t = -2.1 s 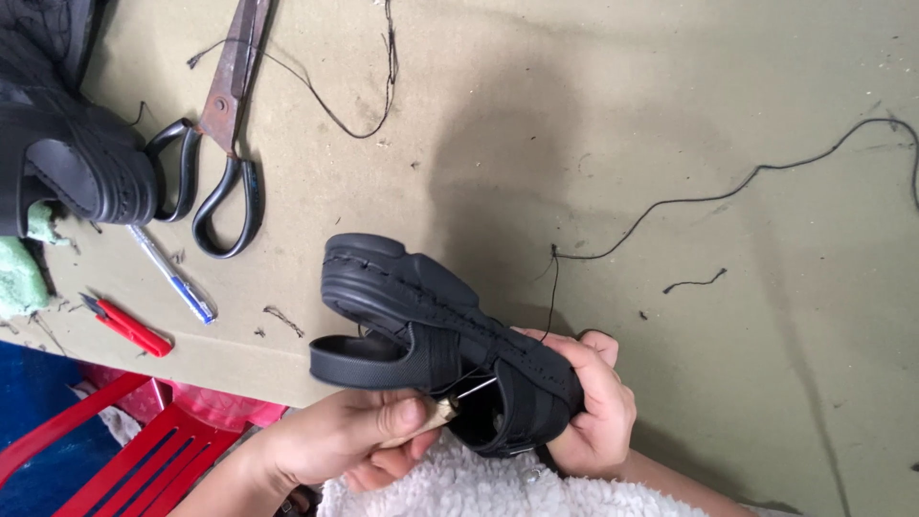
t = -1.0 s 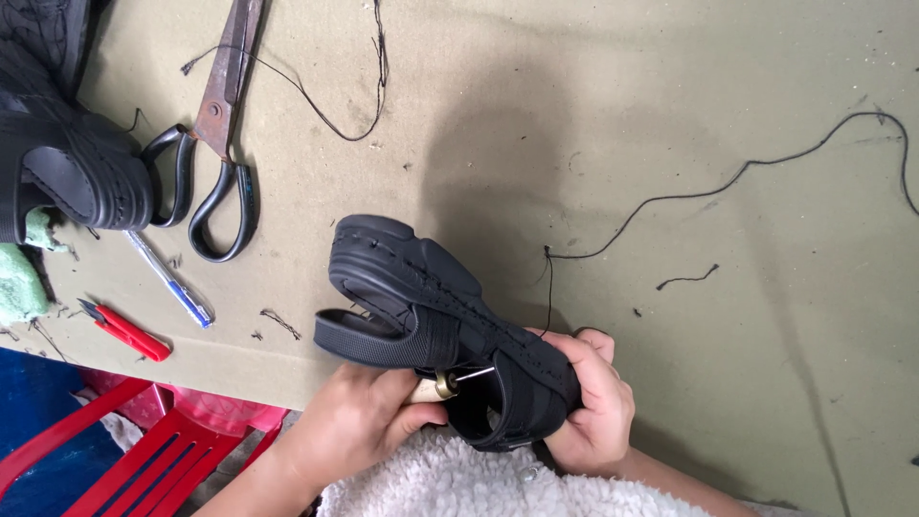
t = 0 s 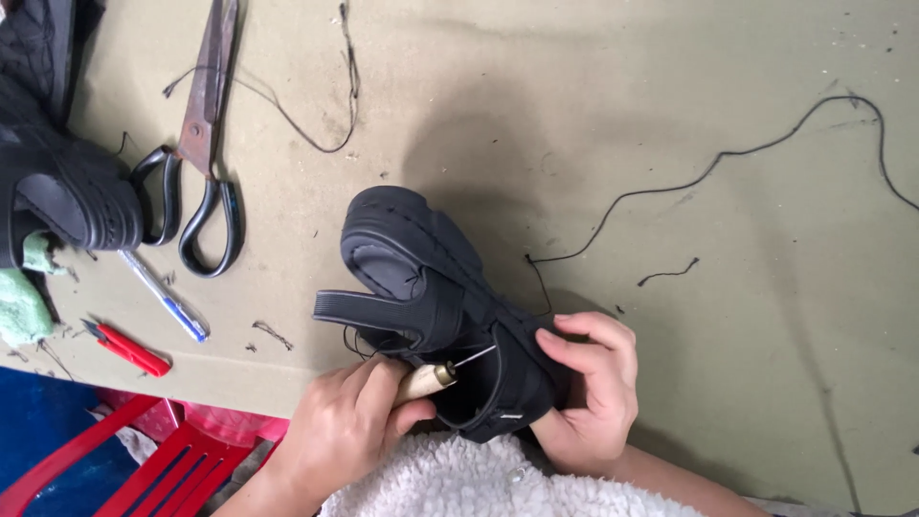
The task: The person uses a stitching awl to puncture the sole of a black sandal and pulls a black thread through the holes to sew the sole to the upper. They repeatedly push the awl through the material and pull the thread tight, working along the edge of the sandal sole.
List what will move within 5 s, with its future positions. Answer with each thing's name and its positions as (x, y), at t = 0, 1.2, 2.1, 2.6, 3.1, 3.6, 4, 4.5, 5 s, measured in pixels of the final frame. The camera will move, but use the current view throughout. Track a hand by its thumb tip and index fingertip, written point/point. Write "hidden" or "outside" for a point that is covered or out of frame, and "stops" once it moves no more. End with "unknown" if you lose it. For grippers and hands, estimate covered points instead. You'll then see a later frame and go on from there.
black sandal: (452, 316) (476, 291) (479, 275) (482, 277) (482, 271) (485, 273) (479, 286) (450, 294) (368, 247)
stitching awl with wooden handle: (439, 375) (463, 341) (457, 340) (468, 339) (475, 335) (483, 333) (462, 343) (441, 343) (370, 297)
left hand: (429, 410)/(397, 389) (443, 377)/(429, 344) (441, 369)/(428, 349) (450, 365)/(428, 357) (461, 365)/(434, 357) (470, 360)/(443, 356) (443, 370)/(440, 344) (424, 367)/(417, 342) (375, 315)/(377, 310)
right hand: (518, 366)/(543, 339) (541, 338)/(552, 315) (548, 323)/(555, 301) (554, 317)/(560, 300) (557, 315)/(561, 296) (558, 315)/(563, 299) (537, 339)/(562, 316) (492, 379)/(530, 320) (467, 358)/(456, 291)

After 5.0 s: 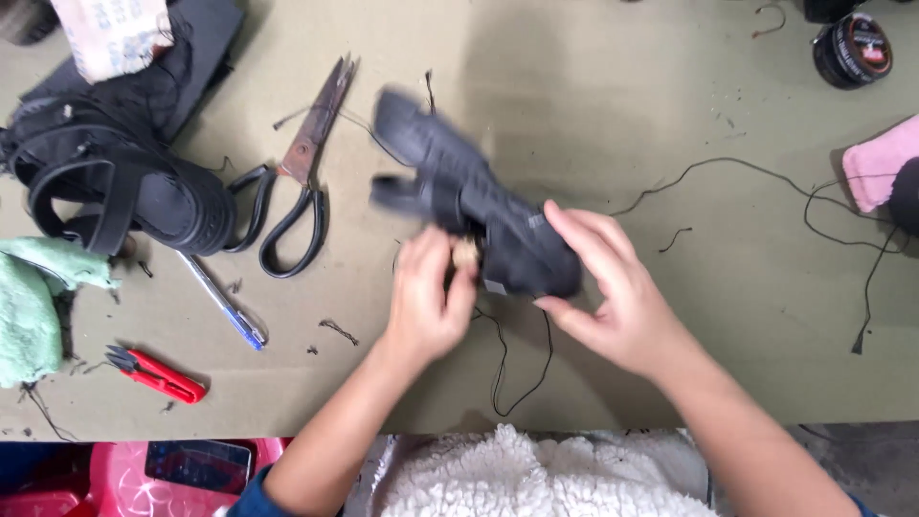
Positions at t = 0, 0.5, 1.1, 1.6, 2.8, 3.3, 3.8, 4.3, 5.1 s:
long black thread: (689, 168) (689, 168) (691, 234) (740, 194) (655, 188) (578, 231) (572, 199) (569, 203) (738, 245)
left hand: (472, 265)/(468, 268) (462, 260)/(462, 251) (454, 258)/(458, 254) (455, 258)/(461, 253) (454, 261)/(460, 256) (455, 260)/(462, 253) (460, 261)/(462, 251) (468, 258)/(470, 244) (472, 259)/(481, 244)
right hand: (554, 290)/(554, 213) (550, 202)/(530, 155) (703, 224)/(696, 234) (564, 231)/(551, 170) (667, 94)/(637, 110) (554, 207)/(549, 199) (549, 212)/(557, 187) (545, 194)/(528, 201) (576, 201)/(546, 200)

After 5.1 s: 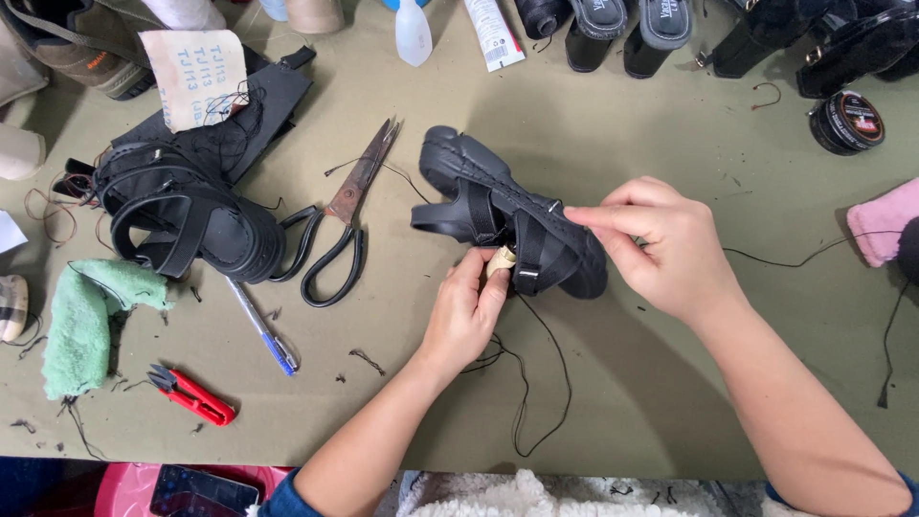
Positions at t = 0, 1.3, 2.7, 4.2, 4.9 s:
black sandal: (511, 215) (535, 222) (535, 222) (521, 237) (529, 221)
stitching awl with wooden handle: (503, 258) (536, 265) (527, 259) (532, 283) (536, 269)
long black thread: (732, 251) (758, 258) stops
left hand: (501, 274)/(507, 263) (526, 271)/(543, 285) (529, 286)/(507, 269) (515, 293)/(540, 302) (532, 265)/(546, 283)
right hand: (598, 220)/(574, 218) (582, 218)/(588, 202) (584, 217)/(587, 197) (581, 222)/(580, 201) (594, 218)/(593, 197)

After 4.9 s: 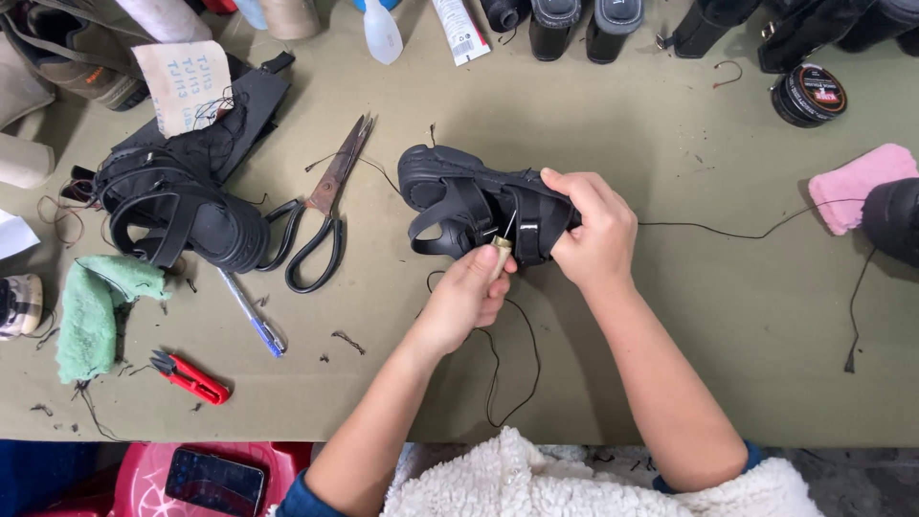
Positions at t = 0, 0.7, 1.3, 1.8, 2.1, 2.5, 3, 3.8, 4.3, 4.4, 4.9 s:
black sandal: (488, 204) (486, 211) (494, 207) (505, 208) (507, 207) (508, 204) (508, 206) (501, 208) (511, 183) (506, 185) (511, 199)
stitching awl with wooden handle: (500, 250) (495, 256) (516, 259) (520, 264) (517, 262) (509, 258) (512, 263) (502, 266) (497, 288) (496, 283) (491, 277)
left hand: (494, 245)/(511, 263) (505, 270)/(494, 276) (499, 258)/(529, 277) (501, 261)/(531, 278) (515, 268)/(517, 274) (510, 269)/(508, 274) (511, 272)/(512, 273) (506, 272)/(514, 279) (487, 284)/(511, 299) (490, 284)/(513, 298) (491, 286)/(500, 305)
right hand: (549, 198)/(544, 178) (547, 207)/(535, 180) (549, 205)/(552, 178) (562, 205)/(586, 163) (560, 208)/(603, 164) (556, 208)/(602, 163) (560, 210)/(611, 154) (553, 209)/(607, 150) (562, 190)/(594, 138) (561, 192)/(588, 143) (547, 203)/(560, 160)

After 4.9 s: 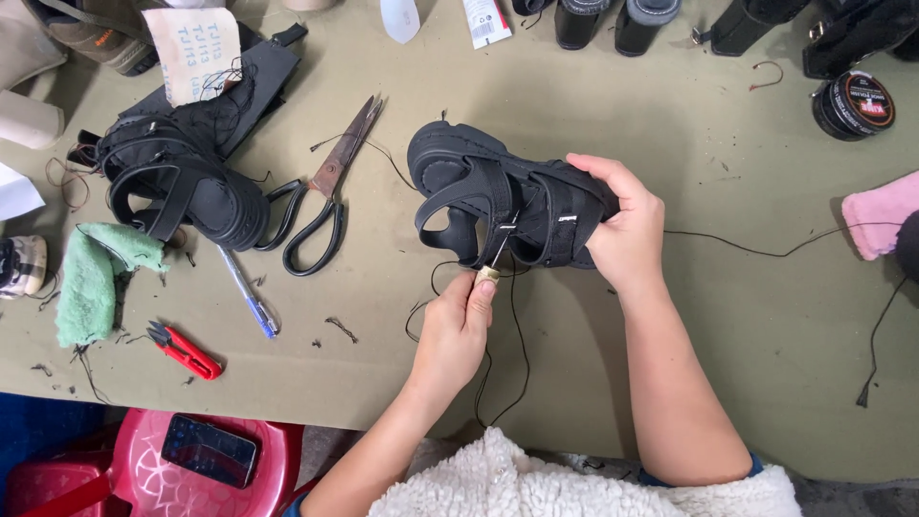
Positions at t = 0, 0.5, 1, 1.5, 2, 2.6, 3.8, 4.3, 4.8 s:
black sandal: (513, 197) (519, 203) (517, 205) (517, 204) (518, 203) (512, 207) (534, 193) (485, 225) (481, 229)
stitching awl with wooden handle: (487, 276) (491, 280) (496, 281) (502, 280) (508, 282) (508, 282) hidden (364, 175) (357, 190)
long black thread: (741, 247) (741, 247) (741, 247) (741, 247) (741, 247) (741, 247) (741, 247) (718, 226) (618, 220)
left hand: (486, 285)/(494, 306) (488, 286)/(497, 303) (494, 287)/(504, 300) (495, 285)/(509, 303) (502, 284)/(511, 307) (502, 282)/(509, 306) (28, 360)/outside (395, 187)/(378, 145) (413, 202)/(406, 172)
right hand: (550, 203)/(568, 159) (558, 208)/(573, 166) (558, 209)/(573, 168) (558, 208)/(574, 167) (557, 207)/(573, 166) (556, 206)/(571, 166) (577, 201)/(595, 161) (543, 258)/(540, 206) (565, 221)/(564, 226)

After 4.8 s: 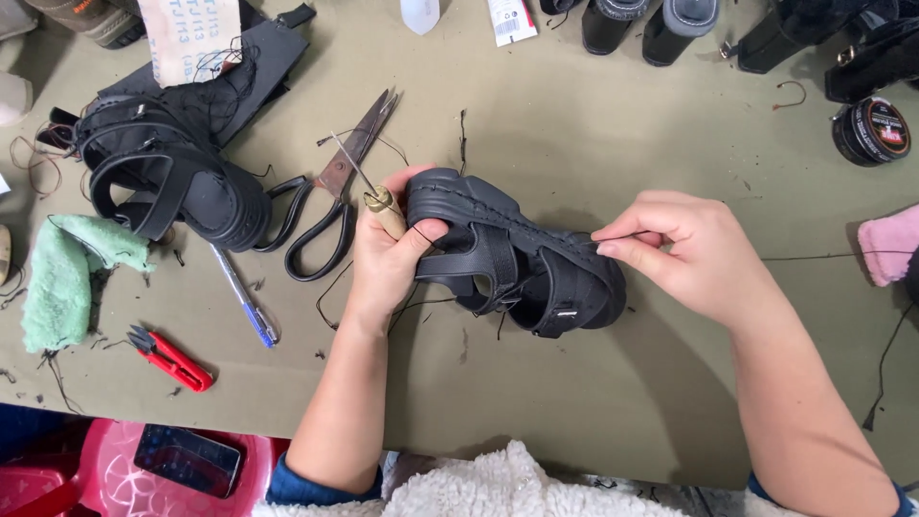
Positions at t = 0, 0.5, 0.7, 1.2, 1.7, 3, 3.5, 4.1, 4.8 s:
stitching awl with wooden handle: (381, 203) (372, 201) (373, 197) (386, 210) (389, 216) (383, 221) (385, 215) (363, 209) (360, 211)
long black thread: (632, 236) (621, 213) (648, 212) (642, 194) (602, 187) (590, 172) (694, 122) (724, 197) (739, 224)
left hand: (443, 220)/(433, 184) (433, 212)/(418, 168) (435, 207)/(419, 166) (449, 216)/(427, 172) (453, 224)/(419, 169) (452, 235)/(437, 182) (450, 225)/(439, 178) (424, 223)/(415, 173) (421, 219)/(411, 171)
right hand: (603, 246)/(601, 251) (606, 200)/(596, 225) (661, 184)/(654, 206) (703, 178)/(657, 209) (590, 201)/(582, 208) (613, 170)/(603, 173) (710, 125)/(695, 143) (916, 130)/(902, 135) (868, 147)/(831, 181)

